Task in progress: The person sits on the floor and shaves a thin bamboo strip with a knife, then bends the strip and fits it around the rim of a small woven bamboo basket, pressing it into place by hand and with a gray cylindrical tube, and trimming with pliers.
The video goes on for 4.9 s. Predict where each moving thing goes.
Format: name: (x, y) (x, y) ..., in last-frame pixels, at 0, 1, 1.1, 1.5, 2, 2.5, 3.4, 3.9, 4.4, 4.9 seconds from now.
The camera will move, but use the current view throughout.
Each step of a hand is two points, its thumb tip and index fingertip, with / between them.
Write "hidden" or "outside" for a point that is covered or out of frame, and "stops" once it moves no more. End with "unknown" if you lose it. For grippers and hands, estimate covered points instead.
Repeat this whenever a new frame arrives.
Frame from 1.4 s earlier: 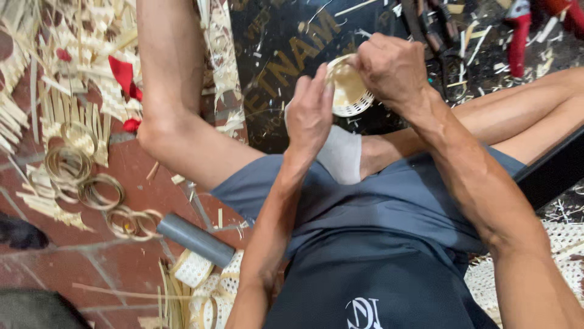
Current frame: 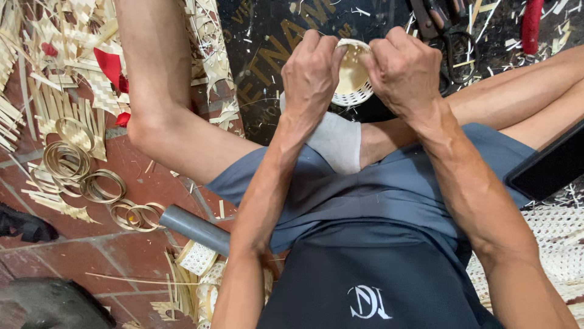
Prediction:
small woven bamboo basket: (351, 73) (352, 73) (351, 72) (347, 61) (349, 57) (353, 40) stops
left hand: (344, 48)/(334, 48) (343, 106)/(338, 102) (347, 107)/(341, 104) (330, 62)/(321, 47) (327, 70)/(313, 47) (316, 65)/(317, 71) (239, 68)/(247, 66) (269, 74)/(274, 69) (298, 26)/(289, 7) (288, 1)/outside
right hand: (369, 54)/(379, 59) (377, 95)/(393, 90) (378, 91)/(395, 86) (365, 40)/(374, 32) (365, 63)/(374, 34) (347, 8)/outside outside unknown

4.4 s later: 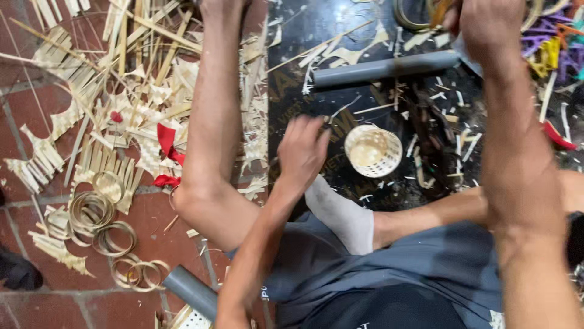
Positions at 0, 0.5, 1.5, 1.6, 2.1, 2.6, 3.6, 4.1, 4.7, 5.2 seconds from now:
long gray tube: (387, 69) (343, 71) (475, 280) (436, 212) (383, 185) (473, 196) (374, 187) (136, 288) (261, 176) (325, 167)
thin bamboo strip: (441, 13) (530, 120) (381, 158) (363, 167) (376, 214) (339, 218) (285, 223) (269, 229) (389, 195) (371, 217)
left hand: (328, 132)/(324, 119) (328, 120)/(320, 99) (376, 252)/(376, 243) (364, 218)/(362, 208) (347, 210)/(389, 233) (371, 230)/(378, 201) (358, 215)/(368, 223) (190, 314)/(209, 263) (269, 221)/(291, 200) (302, 226)/(321, 188)
right hand: outside (471, 112)/(466, 112) (392, 157)/(376, 157) (379, 205)/(360, 199) (438, 209)/(424, 202) (391, 240)/(384, 222) (417, 148)/(413, 153) (279, 231)/(267, 222) (352, 203)/(350, 194) (387, 226)/(385, 213)

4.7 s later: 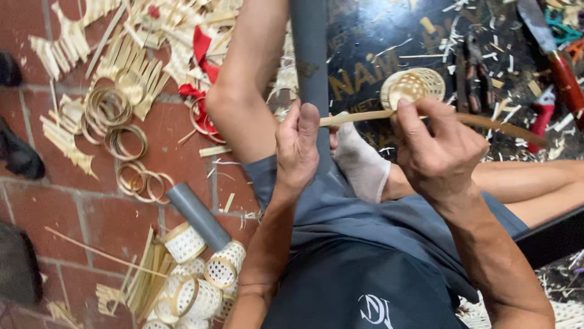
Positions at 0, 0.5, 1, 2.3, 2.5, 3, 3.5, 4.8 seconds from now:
long gray tube: (312, 64) (380, 67) (490, 184) (297, 40) stops
thin bamboo strip: (433, 115) (404, 142) (454, 118) (359, 116) (392, 125) (413, 112) (406, 130) (408, 133)
dark metal pliers: (478, 73) (478, 73) hidden (484, 89) (469, 82) (442, 137) (425, 157) (417, 169)
left hand: (309, 114)/(326, 113) (343, 122)/(360, 107) (376, 175)/(394, 199) (360, 115)/(369, 104) (390, 126)/(400, 120) (409, 113)/(414, 106) (411, 130)/(410, 125) (402, 138)/(400, 135)
right hand: (396, 114)/(399, 99) (421, 150)/(422, 136) (434, 153)/(439, 125) (480, 95)/(500, 85) (454, 104)/(478, 84) (451, 162)/(453, 141) (432, 185)/(434, 176) (426, 198)/(427, 188)

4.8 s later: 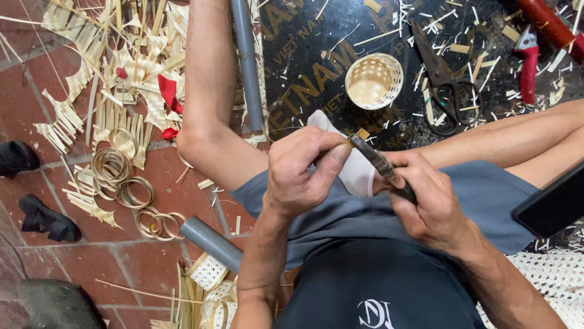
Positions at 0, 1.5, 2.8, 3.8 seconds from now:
thin bamboo strip: (358, 136) (360, 117) (361, 136) (315, 120)
dark metal pliers: (381, 166) (397, 138) (392, 161) hidden
left hand: (347, 146)/(343, 144) (354, 129)/(362, 121) (360, 148)/(358, 142) (309, 125)/(316, 122)
right hand: (398, 193)/(394, 184) (417, 160)/(419, 139) (409, 185)/(410, 178) (441, 132)/(431, 116)

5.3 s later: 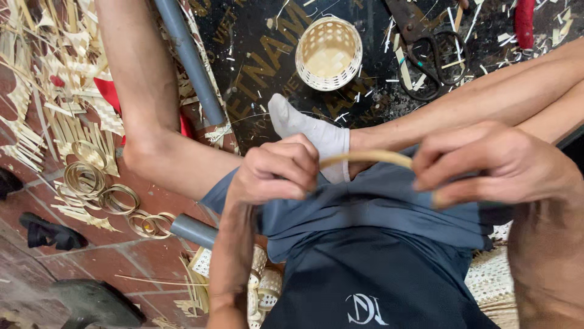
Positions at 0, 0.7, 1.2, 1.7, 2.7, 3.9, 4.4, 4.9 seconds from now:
small woven bamboo basket: (328, 54) (328, 51) (329, 48) (325, 53) (319, 60) (322, 57) (321, 58) (299, 103)
thin bamboo strip: (367, 156) (341, 86) (345, 74) (342, 81) (320, 95) (326, 92) (331, 91) (312, 130)
left hand: (304, 196)/(308, 186) (332, 95)/(331, 81) (342, 74)/(337, 72) (342, 83)/(333, 84) (323, 98)/(312, 87) (324, 98)/(312, 93) (313, 101)/(327, 90) (301, 140)/(304, 126)
right hand: (442, 205)/(428, 189) (359, 100)/(355, 79) (362, 94)/(364, 83) (364, 94)/(358, 84) (338, 108)/(328, 96) (345, 90)/(343, 85) (356, 95)/(339, 85) (335, 133)/(324, 121)

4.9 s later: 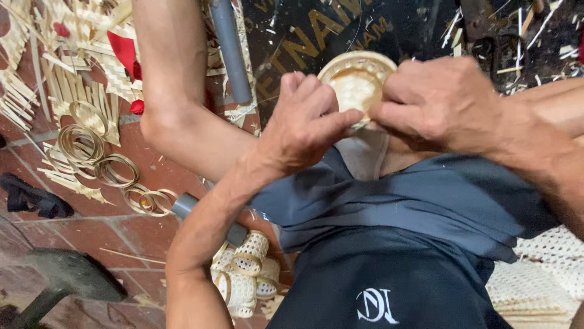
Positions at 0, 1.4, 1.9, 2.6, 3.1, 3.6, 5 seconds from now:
small woven bamboo basket: (357, 90) (351, 145) (347, 190) (376, 203) (388, 209) (400, 112) (381, 87)
thin bamboo strip: (363, 121) (349, 160) (351, 232) (384, 228) (397, 229) (409, 147) (381, 121)
left hand: (348, 130)/(359, 116) (328, 194)/(349, 198) (328, 229)/(332, 218) (355, 230)/(367, 222) (370, 234)/(380, 226) (391, 162)/(402, 141) (366, 128)/(373, 117)
right hand: (387, 127)/(379, 112) (452, 152)/(441, 133) (401, 213)/(385, 191) (417, 235)/(417, 223) (427, 229)/(419, 218) (444, 154)/(432, 134) (405, 124)/(395, 114)

